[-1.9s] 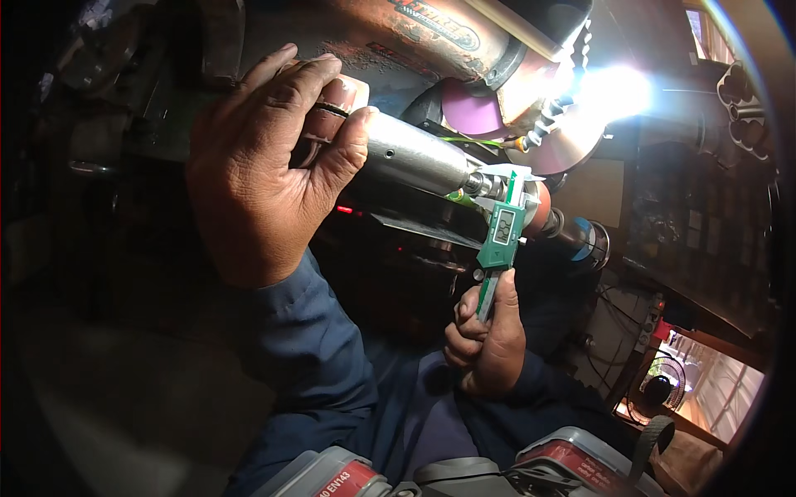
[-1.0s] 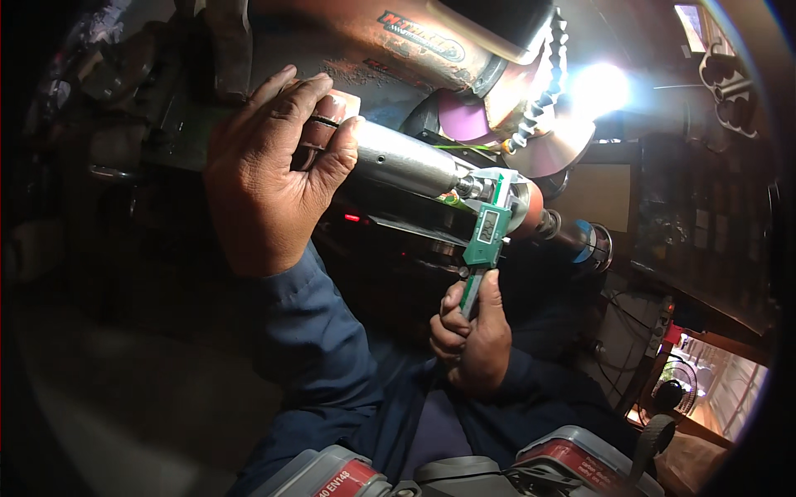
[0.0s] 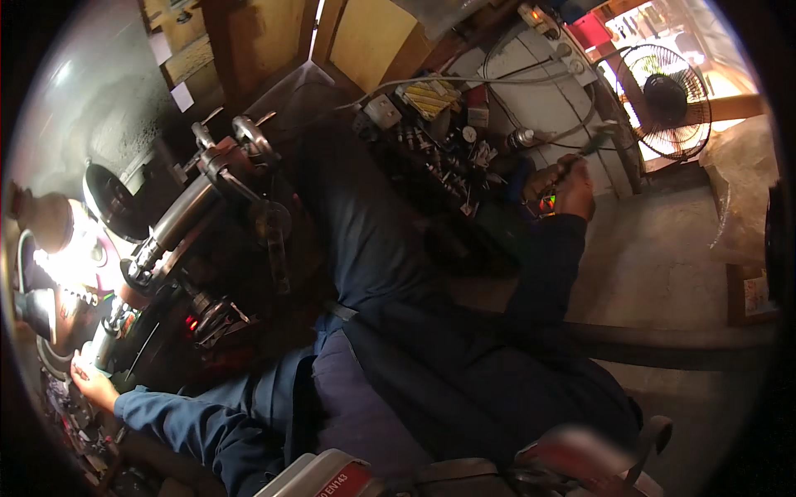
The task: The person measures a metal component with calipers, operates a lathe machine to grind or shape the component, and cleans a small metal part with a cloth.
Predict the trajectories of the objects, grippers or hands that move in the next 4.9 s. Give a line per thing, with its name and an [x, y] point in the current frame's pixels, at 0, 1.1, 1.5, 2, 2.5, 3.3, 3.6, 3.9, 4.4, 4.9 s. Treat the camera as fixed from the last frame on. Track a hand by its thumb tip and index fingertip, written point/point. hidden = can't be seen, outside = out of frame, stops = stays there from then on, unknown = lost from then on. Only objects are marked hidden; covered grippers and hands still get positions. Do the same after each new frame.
left hand: [76, 361]/[72, 352] [81, 347]/[83, 343] [78, 331]/[79, 334] [78, 330]/[81, 336] [80, 332]/[80, 336] [95, 359]/[91, 358] [100, 364]/[92, 363] [101, 393]/[94, 394] [222, 310]/[226, 298] [218, 300]/[220, 293]
right hand: [586, 157]/[563, 153] [493, 166]/[501, 164] [92, 291]/[93, 267] [92, 287]/[87, 254] [85, 309]/[89, 273] [89, 287]/[84, 250] [211, 196]/[212, 161] [362, 162]/[375, 132] [364, 154]/[395, 124] [369, 148]/[405, 124]

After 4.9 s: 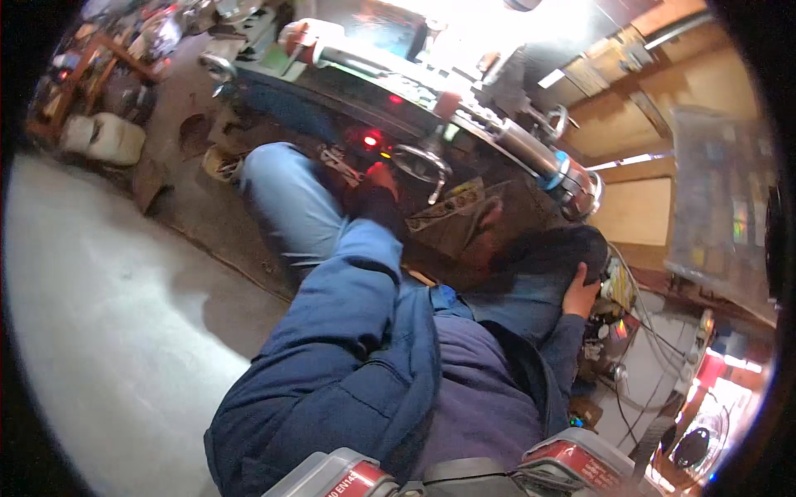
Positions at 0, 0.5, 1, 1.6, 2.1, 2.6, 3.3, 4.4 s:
black rectangular guard plate: [368, 84] [368, 84] [368, 84] [368, 84] [368, 84] [383, 93] [420, 98] [455, 49]
metal spindle handwheel: [590, 196] [590, 196] [590, 196] [590, 196] [590, 196] [595, 196] [594, 198] [603, 174]
left hand: [381, 162]/[387, 163] [447, 219]/[442, 217] [464, 209]/[453, 208] [398, 169]/[390, 164] [401, 164]/[398, 163] [369, 97]/[361, 103] [427, 136]/[355, 90] [414, 92]/[350, 28]
right hand: [583, 262]/[600, 281] [568, 246]/[584, 256] [565, 254]/[579, 257] [576, 258]/[586, 263] [577, 252]/[591, 263] [589, 197]/[606, 182] [558, 172]/[576, 163] [570, 136]/[581, 131]

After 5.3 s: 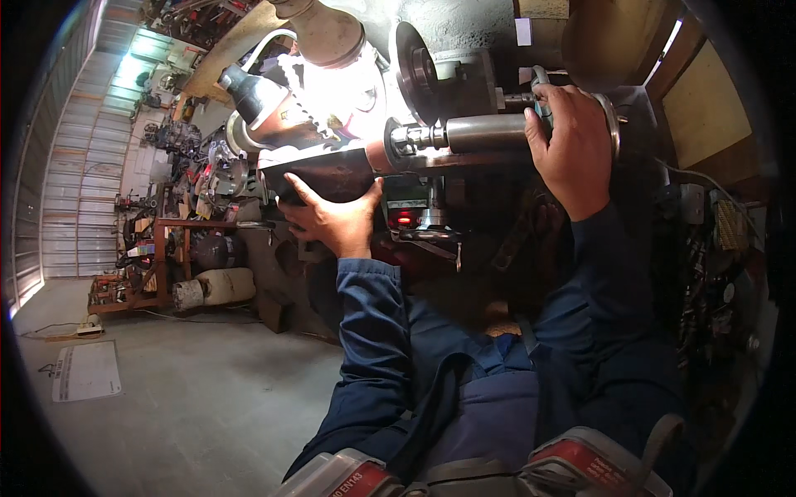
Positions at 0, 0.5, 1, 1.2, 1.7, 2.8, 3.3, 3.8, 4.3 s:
black rectangular guard plate: [321, 175] [322, 175] [321, 174] [322, 174] [323, 174] [289, 237] [241, 295] [278, 312] [334, 256]
metal spindle handwheel: [608, 127] [608, 129] [608, 125] [609, 126] [610, 126] [568, 102] hidden hidden hidden
left hand: [376, 183]/[285, 176] [377, 184]/[285, 177] [377, 186]/[284, 177] [377, 185]/[285, 176] [378, 185]/[285, 177] [369, 205]/[282, 223] [303, 236]/[237, 274] [312, 285]/[276, 315] [366, 249]/[326, 255]
right hand: [532, 112]/[542, 91] [532, 113]/[543, 91] [532, 114]/[543, 91] [532, 114]/[543, 92] [533, 114]/[543, 91] [547, 97]/[554, 80] [546, 85]/[553, 69] [569, 95]/[579, 82] [592, 137]/[604, 124]

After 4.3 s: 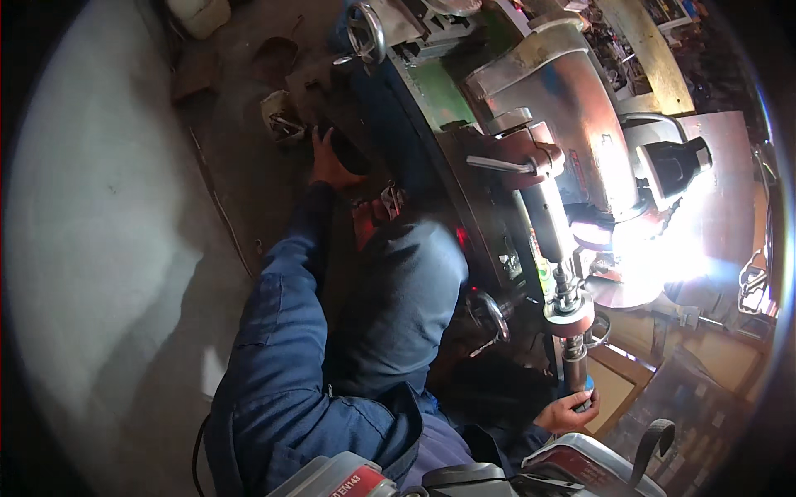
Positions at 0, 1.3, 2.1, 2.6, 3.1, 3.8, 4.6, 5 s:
metal hex key: hidden hidden hidden hidden [521, 487] [468, 414] [514, 332] [548, 248]
whitish cloth rag: hidden hidden [491, 481] hidden hidden [517, 425] [504, 481] outside
left hand: [366, 175]/[330, 127] [357, 236]/[332, 198] [413, 171]/[405, 151] [405, 294]/[403, 278] [488, 421]/[478, 416] [502, 400]/[503, 403] [537, 301]/[537, 300] [564, 253]/[557, 242]
right hand: [590, 393]/[595, 393] [543, 426]/[556, 429] [500, 439]/[494, 436] [486, 453]/[476, 457] [518, 492]/[516, 487] [497, 430]/[508, 426] [500, 479]/[510, 483] [590, 400]/[597, 392]

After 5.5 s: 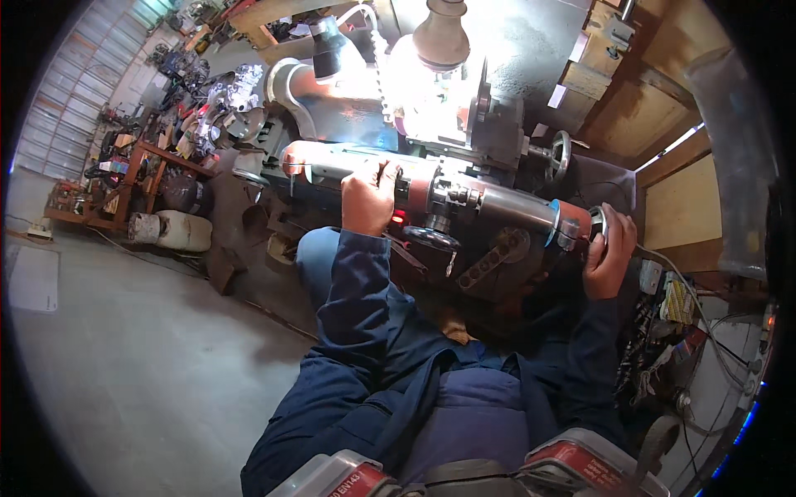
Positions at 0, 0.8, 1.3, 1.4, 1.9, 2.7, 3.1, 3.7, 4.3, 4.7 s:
metal hex key: [382, 173] [385, 186] [386, 194] [398, 194] [408, 209] [384, 191] [389, 193] [396, 195] [399, 204] [425, 193]
left hand: [393, 163]/[390, 163] [398, 166]/[395, 163] [392, 188]/[388, 190] [397, 192]/[396, 195] [400, 200]/[399, 207] [394, 180]/[390, 180] [391, 178]/[394, 177] [393, 193]/[397, 198] [392, 195]/[398, 202] [418, 199]/[416, 200]
right hand: [600, 233]/[606, 206] [603, 226]/[609, 204] [591, 226]/[598, 206] [593, 229]/[602, 209] [594, 250]/[614, 229] [558, 244]/[583, 227] [601, 238]/[619, 218] [593, 231]/[606, 212] [611, 220]/[637, 199] [593, 216]/[601, 193]

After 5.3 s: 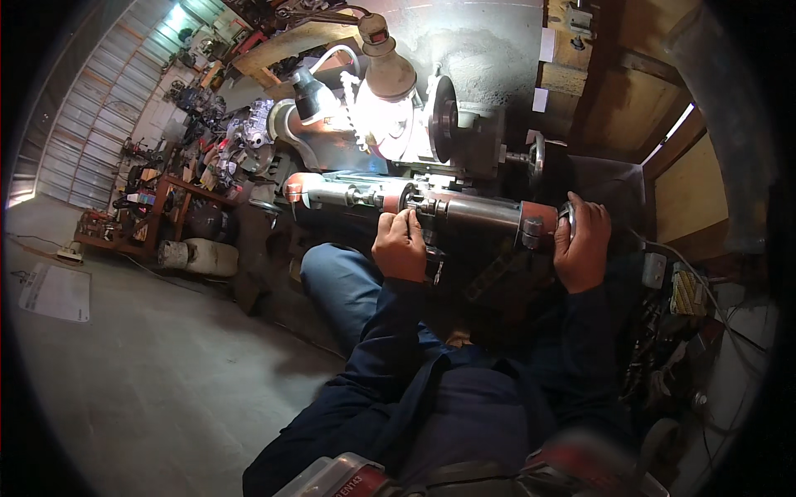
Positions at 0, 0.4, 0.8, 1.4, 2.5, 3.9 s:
metal hex key: [409, 207] [405, 219] [405, 220] [406, 213] [401, 218] [389, 214]
left hand: [412, 213]/[410, 212] [411, 218]/[406, 214] [412, 217]/[406, 212] [410, 211]/[408, 211] [402, 220]/[402, 218] [393, 215]/[390, 215]
right hand: [566, 221]/[573, 194] [564, 224]/[573, 195] [563, 224]/[573, 196] [562, 225]/[568, 196] [564, 231]/[568, 197] [562, 247]/[583, 221]

